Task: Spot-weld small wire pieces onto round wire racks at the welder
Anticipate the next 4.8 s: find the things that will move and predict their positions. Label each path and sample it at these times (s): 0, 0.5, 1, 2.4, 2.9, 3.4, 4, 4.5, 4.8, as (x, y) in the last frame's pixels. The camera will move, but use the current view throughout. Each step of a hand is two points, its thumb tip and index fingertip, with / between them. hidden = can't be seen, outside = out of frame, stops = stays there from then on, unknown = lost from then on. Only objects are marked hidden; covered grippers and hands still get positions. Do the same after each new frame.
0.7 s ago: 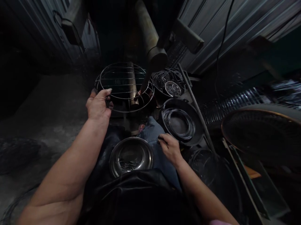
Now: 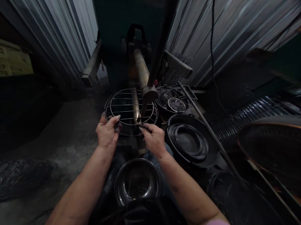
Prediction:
round wire rack: (131, 111) (130, 110) (130, 109) hidden (126, 116) (129, 115) (132, 114) (128, 112) (129, 110)
small wire piece: hidden hidden hidden hidden hidden (170, 163) (152, 141) (140, 126) (139, 123)
right hand: (141, 128)/(139, 126) (143, 126)/(140, 124) (142, 122)/(141, 122) (136, 180)/(133, 180) (151, 183)/(149, 183) (175, 170)/(171, 165) (157, 144)/(152, 145) (141, 128)/(140, 127) (140, 125)/(140, 125)

